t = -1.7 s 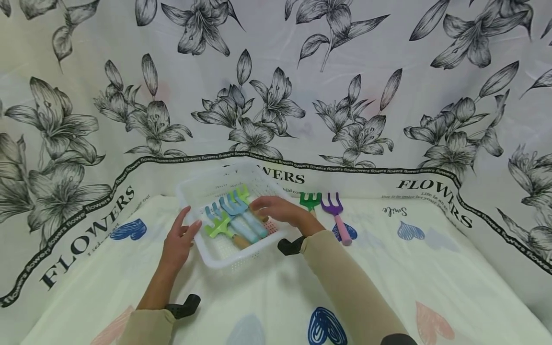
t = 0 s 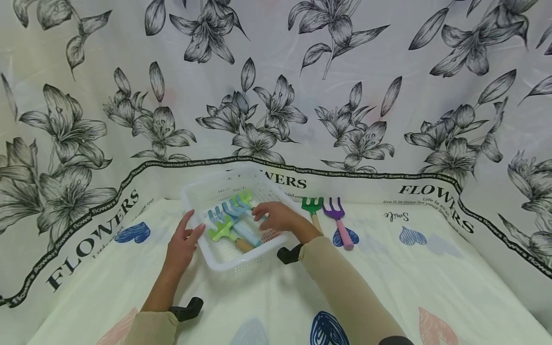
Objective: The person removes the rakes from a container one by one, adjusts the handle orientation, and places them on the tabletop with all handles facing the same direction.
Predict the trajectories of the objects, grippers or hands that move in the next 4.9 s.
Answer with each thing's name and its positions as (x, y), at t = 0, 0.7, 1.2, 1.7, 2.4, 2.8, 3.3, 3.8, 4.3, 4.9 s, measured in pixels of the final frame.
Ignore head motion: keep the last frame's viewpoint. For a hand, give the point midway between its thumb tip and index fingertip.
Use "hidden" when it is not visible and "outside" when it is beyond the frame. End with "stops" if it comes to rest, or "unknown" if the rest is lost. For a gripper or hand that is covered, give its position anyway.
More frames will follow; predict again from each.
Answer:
light blue toy rake: (251, 218) (250, 210) (251, 208) (252, 207) (255, 208) (254, 211) (257, 213) (273, 217) (294, 210) (321, 203)
right hand: (249, 223) (256, 208) (262, 202) (267, 198) (268, 195) (267, 196) (270, 198) (287, 203) (312, 190) (353, 182)

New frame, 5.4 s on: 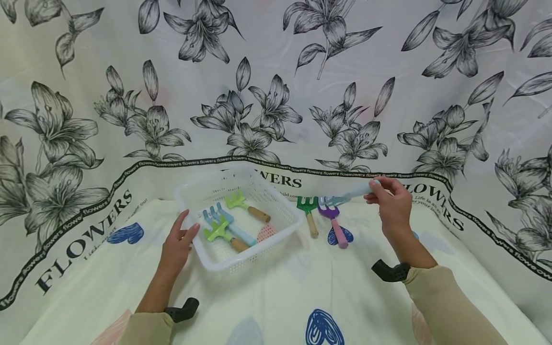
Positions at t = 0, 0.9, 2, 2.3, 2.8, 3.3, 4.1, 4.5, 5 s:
light blue toy rake: (347, 196) (365, 210) (356, 218) stops
right hand: (368, 181) (374, 207) (363, 241) (363, 241) (363, 241) (366, 236) (339, 205) (318, 198) (282, 204)

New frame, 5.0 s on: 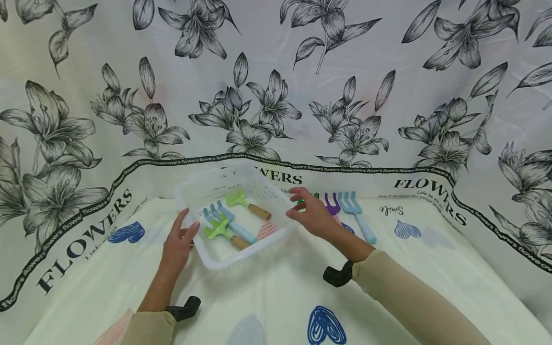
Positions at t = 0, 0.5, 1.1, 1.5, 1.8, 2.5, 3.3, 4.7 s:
light blue toy rake: (230, 223) (230, 223) (230, 223) (230, 223) (230, 223) (230, 223) (230, 223) (237, 208)
right hand: (282, 201) (260, 208) (244, 210) (237, 216) (233, 225) (233, 233) (232, 240) (241, 212)

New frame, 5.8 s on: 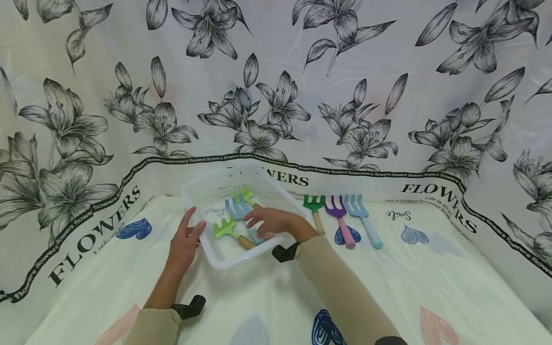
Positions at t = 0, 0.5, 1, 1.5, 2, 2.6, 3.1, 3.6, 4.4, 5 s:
light blue toy rake: (246, 219) (246, 219) (248, 217) (251, 209) (252, 208) (250, 208) (256, 209) (260, 218) (290, 214) (323, 187)
right hand: (244, 230) (243, 235) (243, 232) (251, 215) (256, 209) (258, 203) (261, 198) (268, 202) (305, 192) (344, 172)

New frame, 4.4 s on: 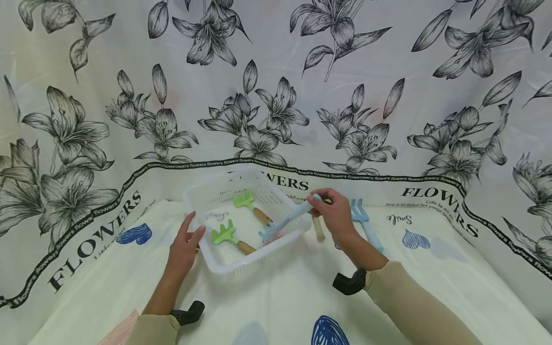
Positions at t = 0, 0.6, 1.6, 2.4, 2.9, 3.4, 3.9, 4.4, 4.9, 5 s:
light blue toy rake: (289, 218) (322, 191) (375, 204) (398, 215) (394, 219) (389, 222) stops
right hand: (304, 196) (342, 175) (390, 195) (412, 208) (411, 227) (398, 237) (396, 243) (398, 242) (394, 227) (390, 225)

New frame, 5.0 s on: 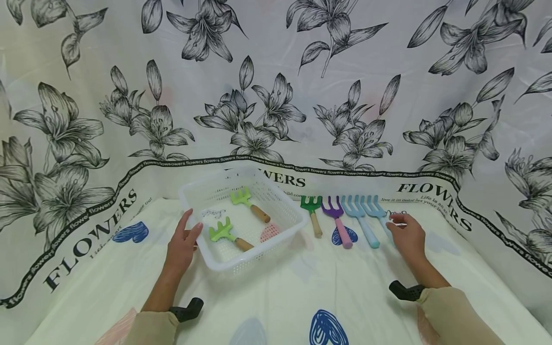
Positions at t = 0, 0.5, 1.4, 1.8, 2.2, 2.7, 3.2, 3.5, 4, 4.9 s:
lime green rake with wooden handle: (232, 237) (232, 237) (232, 237) (232, 237) (232, 237) (232, 237) (232, 237) (232, 237) (234, 236) (241, 225)
right hand: (386, 220) (365, 214) (318, 211) (296, 213) (277, 215) (254, 218) (238, 227) (234, 234) (237, 245) (236, 235)

